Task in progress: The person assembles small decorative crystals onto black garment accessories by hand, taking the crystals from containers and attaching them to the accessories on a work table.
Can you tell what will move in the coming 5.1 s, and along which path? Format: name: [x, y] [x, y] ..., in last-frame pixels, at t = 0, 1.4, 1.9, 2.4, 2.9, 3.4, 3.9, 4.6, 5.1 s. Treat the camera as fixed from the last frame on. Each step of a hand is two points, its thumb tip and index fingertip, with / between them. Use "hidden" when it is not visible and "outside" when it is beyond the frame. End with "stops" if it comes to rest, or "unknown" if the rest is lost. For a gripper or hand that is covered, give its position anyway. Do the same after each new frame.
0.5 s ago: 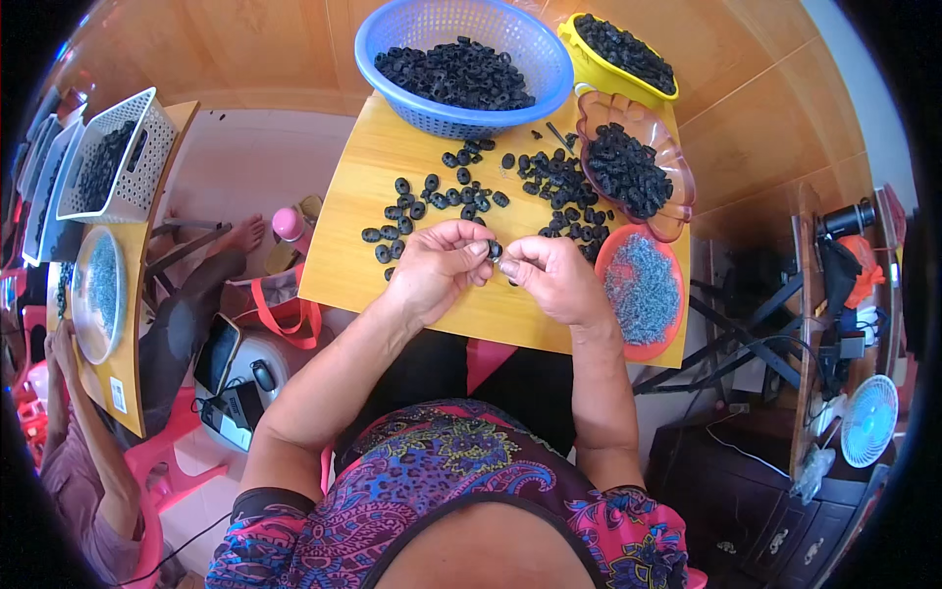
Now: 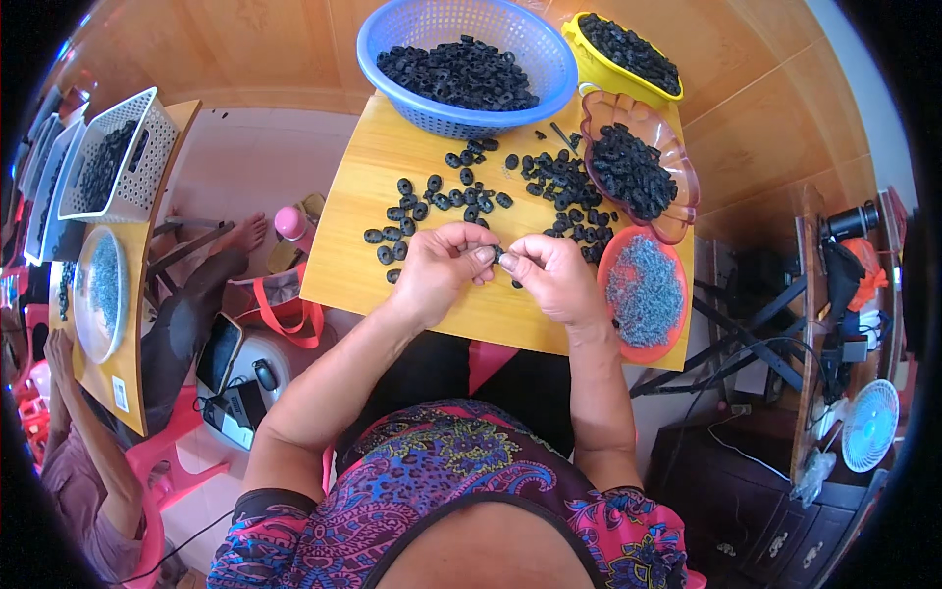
black oval plastic accessory: [467, 175] [467, 175] [467, 175] [467, 175] [467, 175] [467, 175] [480, 206] [504, 266] [495, 256]
tiny silvery crystal piece: hidden hidden hidden hidden hidden hidden hidden [568, 269] [502, 267]
left hand: [490, 249]/[495, 243] [473, 234]/[484, 228] [484, 246]/[489, 238] [493, 252]/[500, 248] [503, 262]/[500, 247] [465, 196]/[470, 183] [464, 173]/[456, 160] [502, 274]/[504, 252] [485, 252]/[487, 245]
right hand: [502, 262]/[505, 271] [503, 245]/[498, 234] [497, 250]/[503, 240] [500, 265]/[505, 257] [658, 191]/[659, 186] [652, 300]/[651, 287] [622, 300]/[621, 286] [577, 274]/[579, 267] [514, 270]/[516, 260]

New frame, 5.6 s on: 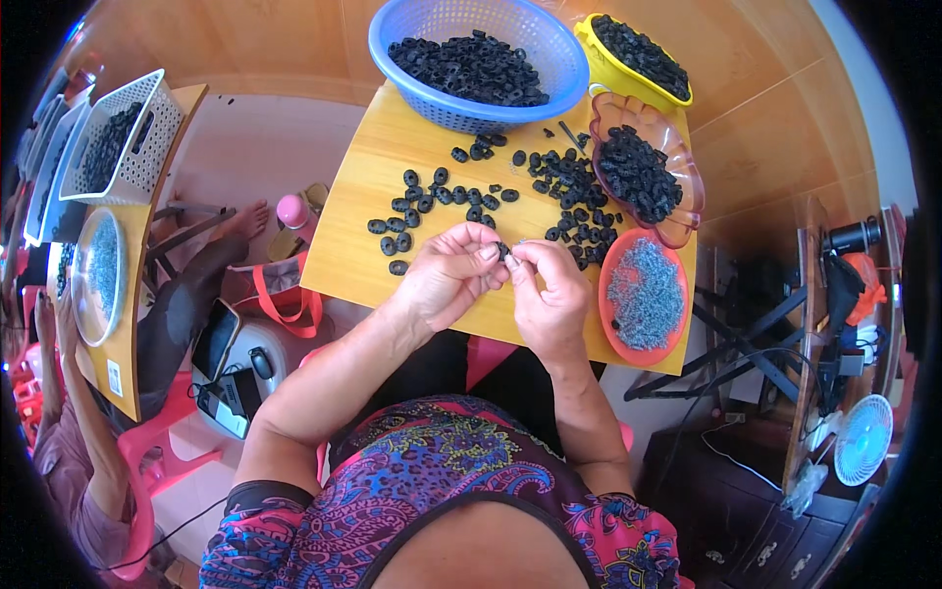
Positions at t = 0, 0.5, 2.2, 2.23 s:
left hand: [494, 249]/[494, 240] [455, 213]/[462, 211] [485, 239]/[490, 229] [486, 240]/[490, 229]
right hand: [514, 264]/[522, 253] [519, 191]/[512, 177] [504, 248]/[505, 246] [503, 249]/[505, 247]

